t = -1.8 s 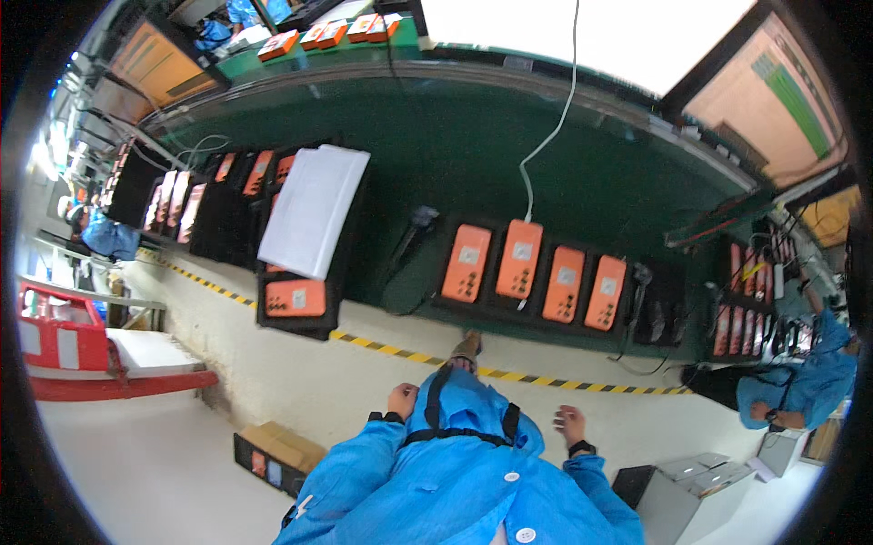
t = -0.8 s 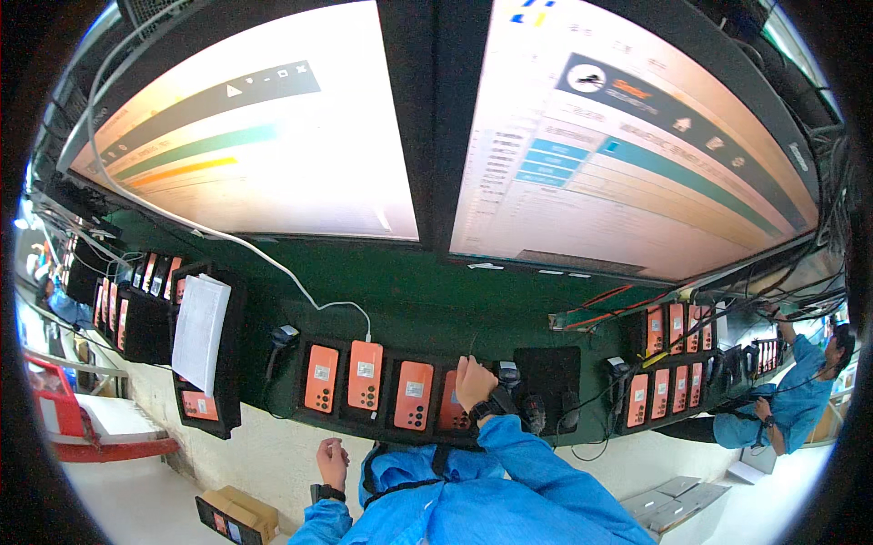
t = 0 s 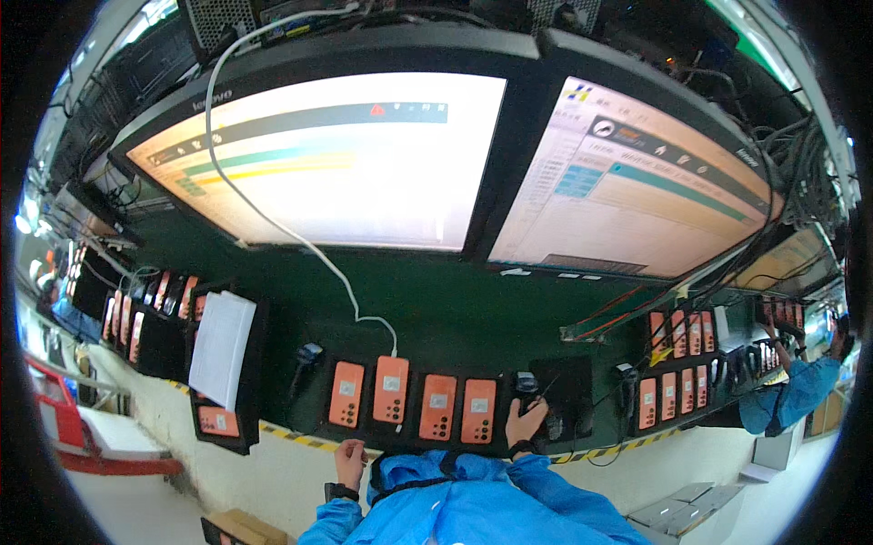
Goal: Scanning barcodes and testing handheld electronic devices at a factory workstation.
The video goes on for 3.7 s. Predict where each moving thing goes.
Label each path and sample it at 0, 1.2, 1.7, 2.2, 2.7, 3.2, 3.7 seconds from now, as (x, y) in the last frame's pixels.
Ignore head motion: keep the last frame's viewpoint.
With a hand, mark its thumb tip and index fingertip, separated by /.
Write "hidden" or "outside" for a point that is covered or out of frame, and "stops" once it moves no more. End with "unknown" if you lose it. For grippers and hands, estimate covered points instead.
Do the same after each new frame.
black barcode scanner: (525, 391) (467, 426) (463, 424) (535, 392) (519, 392) stops
orange smartphone: (438, 406) (438, 406) (438, 406) (447, 406) (434, 416) (423, 423) (428, 403)
left hand: (359, 444)/(361, 445) (436, 429)/(425, 395) (432, 430)/(425, 396) (454, 407)/(442, 394) (440, 420)/(439, 409) (441, 428)/(440, 417) (403, 382)/(387, 366)
right hand: (522, 401)/(539, 399) (464, 433)/(472, 425) (459, 429)/(465, 424) (522, 398)/(532, 393) (484, 388)/(477, 386) (450, 416)/(451, 411) (448, 356)/(461, 337)

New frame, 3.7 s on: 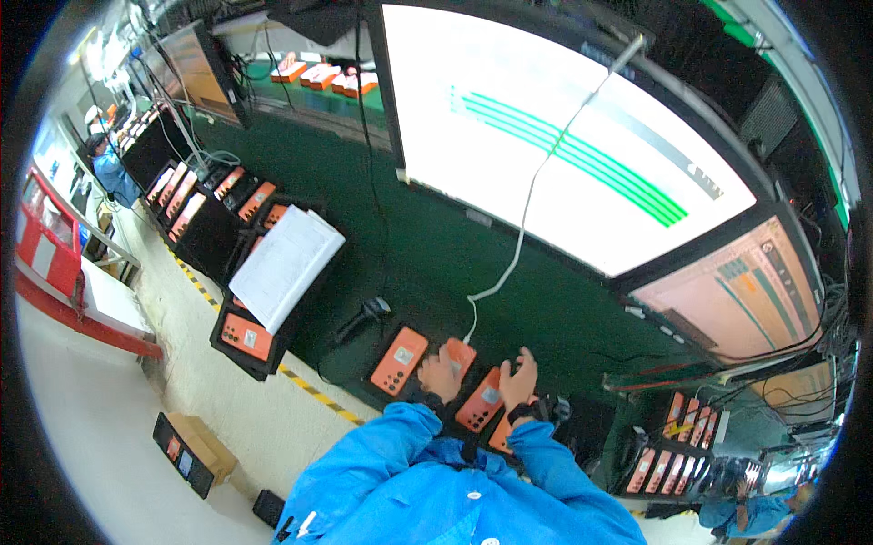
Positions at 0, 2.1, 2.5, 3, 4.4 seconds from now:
black barcode scanner: (366, 316) (366, 316) (376, 319) (367, 364) (383, 373)
orange smartphone: (482, 399) (534, 418) stops
white USB cable: (525, 218) (621, 282) (535, 225) (516, 227) (546, 242)
left hand: (453, 371)/(445, 350) (424, 397)/(414, 377) (377, 337)/(368, 312) (372, 380)/(366, 377) (389, 391)/(378, 383)
right hand: (506, 363)/(524, 350) (571, 427)/(585, 434) (478, 405)/(466, 407) (449, 394)/(437, 393) (455, 396)/(444, 394)

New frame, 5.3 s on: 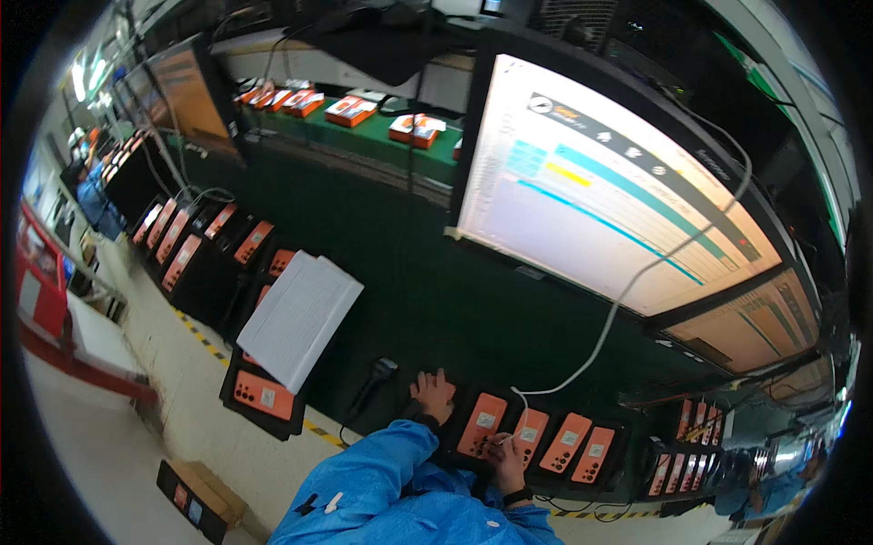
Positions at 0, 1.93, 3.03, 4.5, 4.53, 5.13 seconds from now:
white USB cable: (617, 307) (572, 271) hidden hidden hidden hidden
white USB cable: hidden hidden (205, 153) (205, 153) (205, 153) (235, 151)
left hand: (446, 400)/(438, 369) (374, 507)/(367, 501) (261, 496)/(266, 496) (151, 224)/(153, 219) (155, 224)/(157, 218) (200, 212)/(199, 218)
right hand: (506, 438)/(495, 437) (462, 367)/(469, 353) (282, 437)/(288, 437) (135, 282)/(146, 283) (144, 273)/(154, 274) (203, 226)/(218, 230)

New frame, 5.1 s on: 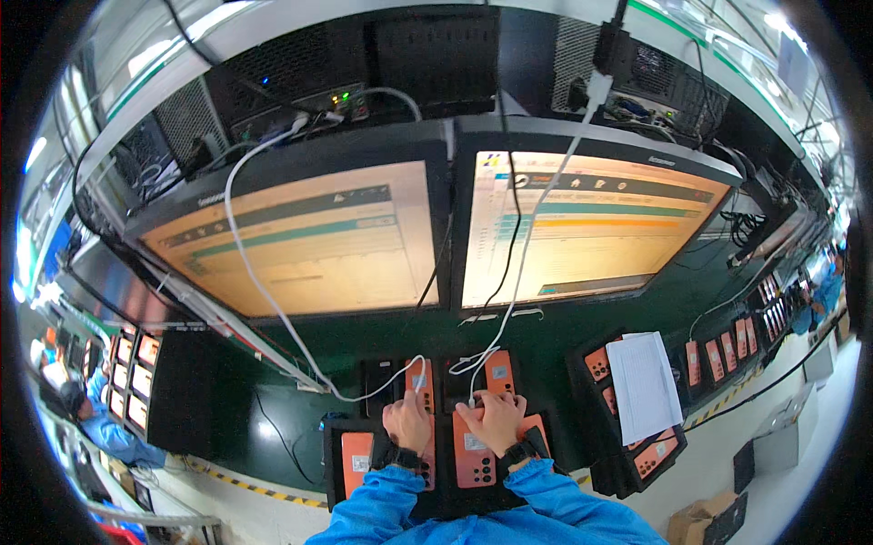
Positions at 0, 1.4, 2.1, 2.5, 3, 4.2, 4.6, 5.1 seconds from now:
black foam tray of four orange phones: (443, 456) (447, 463) (449, 466) (441, 404) hidden (443, 320) stops
white USB cable: (280, 313) (286, 317) (236, 350) (247, 322) (307, 297) (361, 325) (317, 338) (302, 346)
white USB cable: (516, 293) (543, 305) (593, 354) (574, 311) hidden (543, 377) (490, 347) (471, 359)
black and blue barcode scanner: (333, 434) (333, 434) (333, 434) hidden hidden (334, 431) (348, 483) (338, 483)
left hand: (420, 398)/(417, 405) (354, 457)/(335, 455) (340, 488)/(326, 486) (337, 418)/(324, 415) (356, 353)/(352, 345) (346, 438)/(341, 439) (357, 502)/(352, 505) (350, 501)/(346, 505)
right hand: (463, 408)/(480, 398) (478, 396)/(477, 395) (565, 460)/(577, 457) (554, 395)/(570, 395) (551, 369)/(558, 367) (432, 464)/(425, 465) (387, 453)/(383, 454) (371, 459)/(367, 462)

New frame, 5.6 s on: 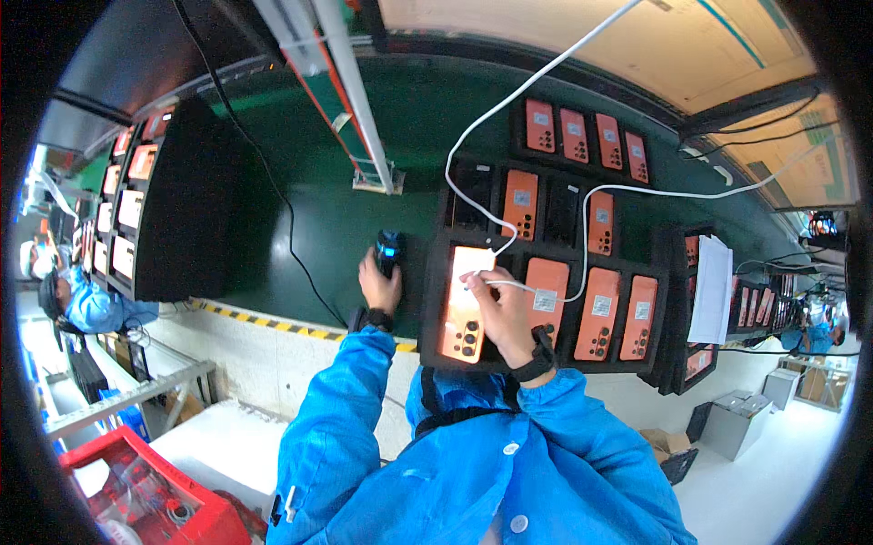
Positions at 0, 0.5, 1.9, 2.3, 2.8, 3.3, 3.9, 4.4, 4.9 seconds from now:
white USB cable: (498, 109) (503, 149) (599, 65) stops
white USB cable: (668, 193) (661, 234) (694, 204) (746, 229) (737, 224) (726, 212) (649, 197) (714, 218) (695, 211)
orange smartphone: (467, 302) (491, 324) (483, 272) stops
black barcode scanner: hidden hidden hidden (684, 329) (676, 342) (637, 308) (626, 298) (667, 348) (667, 310)
left hand: (398, 267)/(378, 251) (494, 333)/(494, 316) (576, 346)/(575, 341) (598, 333)/(598, 327) (611, 330)/(613, 319) (630, 312)/(617, 293) (619, 301)/(614, 281) stops
right hand: (477, 280)/(471, 280) (521, 312)/(518, 309) (609, 306)/(611, 303) (677, 341)/(671, 325) (671, 353)/(666, 334) (633, 290)/(631, 293) (613, 293)/(621, 290) (658, 353)/(661, 329) (651, 318)/(659, 304)

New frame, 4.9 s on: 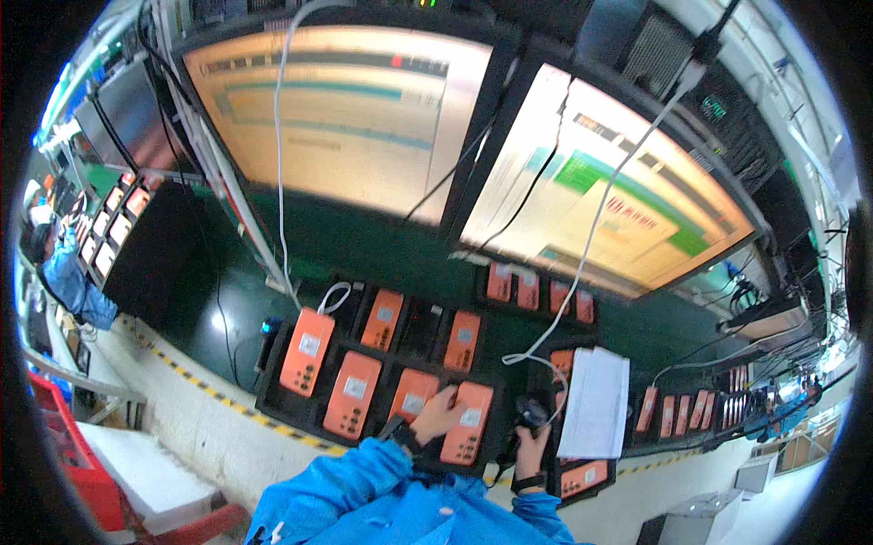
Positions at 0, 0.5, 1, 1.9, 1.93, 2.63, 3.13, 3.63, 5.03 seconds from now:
white USB cable: (557, 320) (546, 299) (464, 324) (455, 293) (455, 293) (455, 293) hidden hidden hidden
orange smartphone: (467, 422) (475, 426) (476, 444) (470, 415) (470, 415) (470, 415) hidden hidden hidden
black barcode scanner: (528, 421) hidden hidden (500, 433) (500, 433) hidden hidden hidden hidden
left hand: (466, 404)/(464, 396) (463, 421)/(467, 401) (462, 443)/(469, 427) (471, 525)/(481, 518) (471, 538)/(481, 533) outside (643, 488)/(643, 486) (630, 444)/(623, 431) (627, 447)/(623, 441)
right hand: (517, 431)/(530, 417) (523, 399)/(512, 403) (503, 427)/(498, 421) outside outside outside outside (684, 423)/(680, 421) (708, 414)/(706, 411)

